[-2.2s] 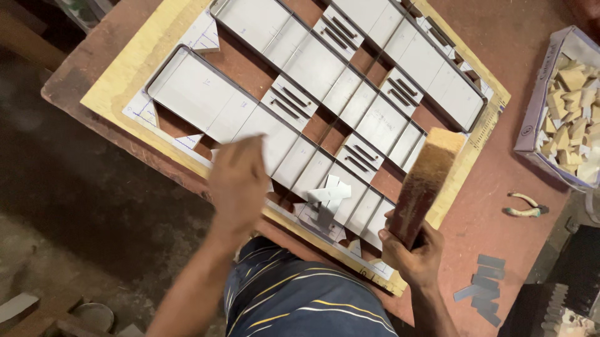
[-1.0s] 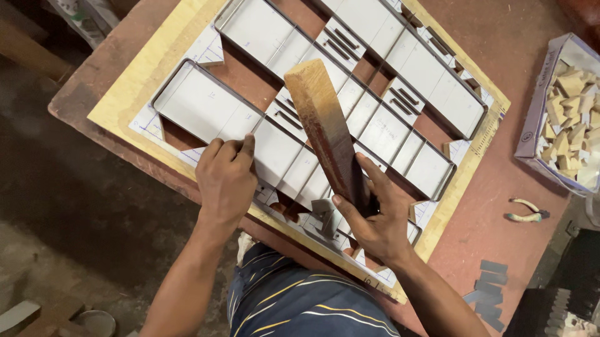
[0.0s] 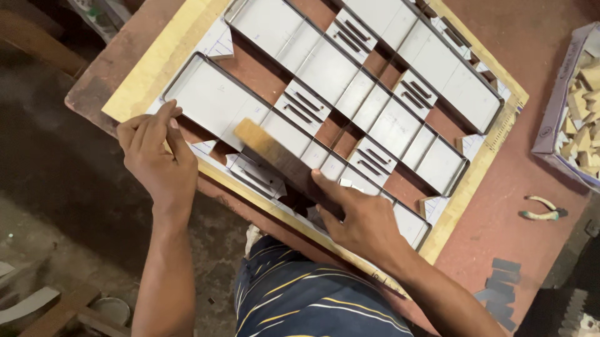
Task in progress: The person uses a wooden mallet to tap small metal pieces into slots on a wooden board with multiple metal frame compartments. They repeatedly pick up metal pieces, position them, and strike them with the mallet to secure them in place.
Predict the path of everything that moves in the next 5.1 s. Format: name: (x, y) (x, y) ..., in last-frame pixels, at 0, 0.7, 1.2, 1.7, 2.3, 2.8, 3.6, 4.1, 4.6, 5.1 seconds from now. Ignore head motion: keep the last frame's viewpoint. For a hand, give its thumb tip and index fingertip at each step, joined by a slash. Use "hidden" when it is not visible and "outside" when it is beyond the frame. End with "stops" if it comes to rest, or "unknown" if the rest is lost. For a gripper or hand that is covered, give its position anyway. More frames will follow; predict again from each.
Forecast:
wooden block mallet: (289, 168) (327, 152) (467, 203) (406, 173) (304, 124) (298, 114) (265, 141) (257, 150) (265, 147) (310, 124)
small metal strip: hidden hidden hidden (231, 109) (236, 110) (239, 110) (226, 125) stops
left hand: (170, 127)/(175, 110) (190, 131)/(191, 115) (334, 202)/(331, 190) (223, 126)/(223, 121) (224, 136)/(225, 121) (224, 139)/(227, 119) (169, 123)/(167, 97) (159, 131)/(158, 118) (162, 126)/(160, 117) (189, 145)/(200, 82)
right hand: (318, 209)/(315, 169) (344, 204)/(356, 163) (404, 226)/(411, 217) (382, 222)/(389, 196) (314, 181)/(329, 132) (318, 173)/(335, 125) (301, 193)/(306, 147) (291, 197)/(289, 154) (294, 194)/(295, 149) (323, 189)/(343, 140)

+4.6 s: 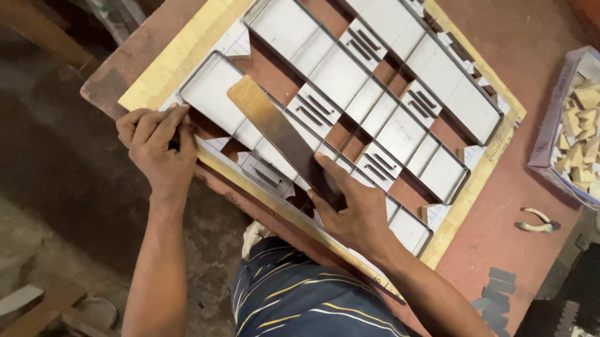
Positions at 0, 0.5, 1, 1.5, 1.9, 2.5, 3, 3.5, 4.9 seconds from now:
wooden block mallet: (286, 142) (331, 123) (314, 137) (535, 297) (522, 308) (520, 283) (485, 239) (475, 234) (453, 243)
small metal strip: hidden hidden hidden (354, 202) (359, 193) (415, 225) (412, 220) (410, 220) (400, 227)
left hand: (184, 117)/(184, 108) (209, 137)/(226, 76) (207, 135)/(250, 90) (224, 134)/(261, 86) (365, 216)/(355, 210) (413, 244)/(417, 236) (416, 246)/(420, 234) (415, 248)/(417, 238) (382, 201)/(373, 185)
right hand: (310, 190)/(316, 146) (340, 186)/(362, 140) (327, 192)/(343, 149) (459, 268)/(474, 262) (471, 283)/(486, 285) (448, 275)/(460, 269) (476, 283)/(483, 269) (482, 280)/(505, 244) (479, 287)/(494, 264)

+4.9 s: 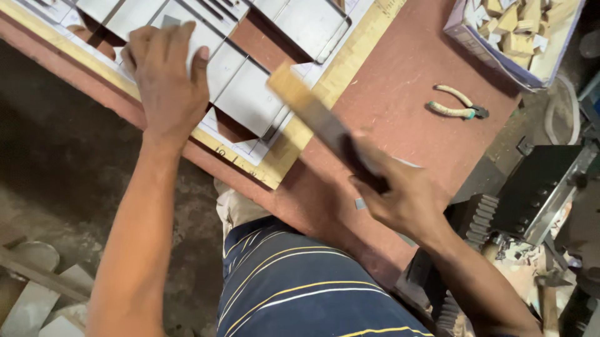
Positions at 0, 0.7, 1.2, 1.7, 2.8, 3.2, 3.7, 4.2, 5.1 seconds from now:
wooden block mallet: (326, 128) (307, 147) (331, 145) (319, 146) (366, 133) (483, 189) (493, 276) (473, 239) outside
small metal strip: hidden hidden hidden hidden hidden hidden hidden (258, 152) outside
left hand: (207, 53)/(193, 29) (197, 52)/(201, 40) (199, 54)/(202, 44) (200, 54)/(204, 46) (198, 56)/(200, 50) (237, 89)/(236, 76) (384, 194)/(385, 189) (268, 160)/(273, 150) outside
right hand: (362, 187)/(369, 148) (348, 192)/(344, 165) (355, 189)/(363, 153) (350, 192)/(355, 158) (370, 178)/(389, 137) (429, 219)/(448, 206) (433, 285)/(441, 274) (412, 259)/(418, 248) (128, 26)/(156, 16)

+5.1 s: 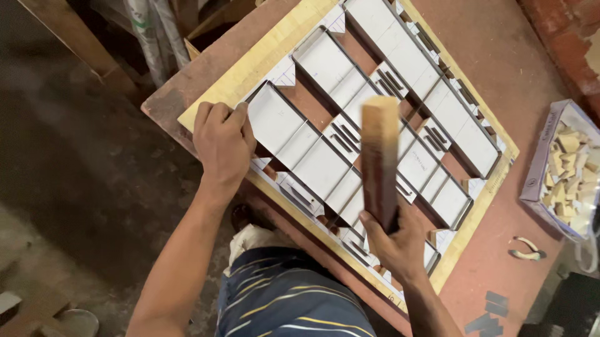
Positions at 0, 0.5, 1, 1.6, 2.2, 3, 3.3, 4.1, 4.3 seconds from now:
wooden block mallet: (380, 167) (354, 89) (337, 104) (329, 107) (323, 109) (336, 99) (317, 109) (359, 95) (306, 118)
left hand: (247, 114)/(246, 108) (248, 124)/(252, 106) (249, 124)/(255, 105) (249, 126)/(254, 108) (252, 120)/(253, 114) (250, 132)/(252, 110) (250, 123)/(252, 112) (248, 133)/(252, 109) (246, 132)/(252, 107)
right hand: (366, 216)/(378, 206) (341, 147)/(357, 134) (337, 156)/(353, 131) (329, 157)/(349, 128) (326, 159)/(346, 129) (336, 161)/(358, 124) (327, 159)/(344, 123) (346, 154)/(376, 110) (329, 154)/(347, 106)

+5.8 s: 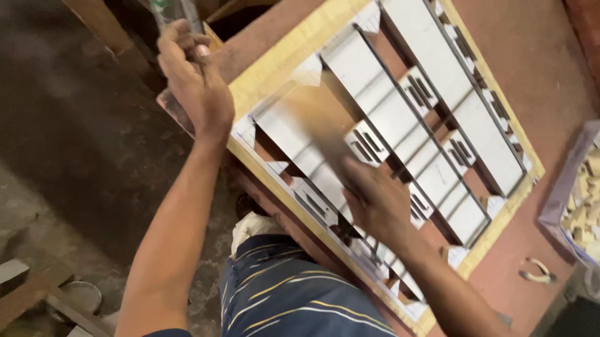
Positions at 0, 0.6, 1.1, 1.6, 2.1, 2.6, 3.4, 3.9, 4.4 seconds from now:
wooden block mallet: (328, 139) (345, 125) (316, 147) (323, 142) (311, 145) (338, 121) (268, 178) (309, 139) (376, 103)
left hand: (197, 48)/(184, 28) (194, 46)/(186, 25) (196, 45)/(192, 27) (197, 42)/(193, 25) (197, 42)/(193, 25) (194, 42)/(190, 27) (180, 46)/(179, 32) (176, 50)/(172, 34) (177, 49)/(174, 36)
right hand: (338, 186)/(350, 151) (352, 183)/(367, 145) (332, 198)/(342, 162) (330, 194)/(345, 154) (335, 198)/(348, 157) (348, 178)/(365, 142) (332, 207)/(331, 178) (344, 188)/(345, 156) (375, 169)/(393, 136)

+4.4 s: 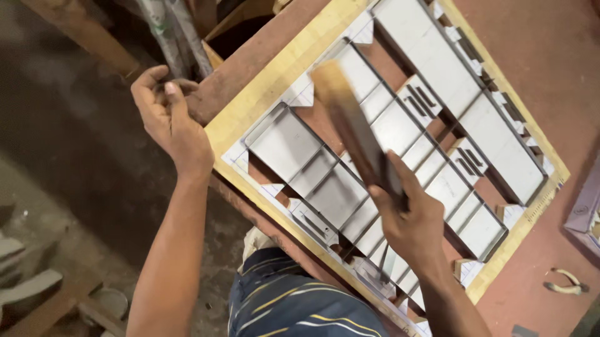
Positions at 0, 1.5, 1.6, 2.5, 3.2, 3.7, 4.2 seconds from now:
wooden block mallet: (359, 133) outside outside outside (529, 320) (473, 267) (341, 208)
cream-handled pliers: (567, 283) (567, 283) (567, 283) (443, 326) (294, 78) (307, 100) (301, 106)
right hand: (371, 190)/(389, 155) (488, 324)/(497, 321) (508, 318)/(515, 312) outside (522, 322)/(531, 320) (436, 283)/(442, 264) (338, 258)/(361, 219)

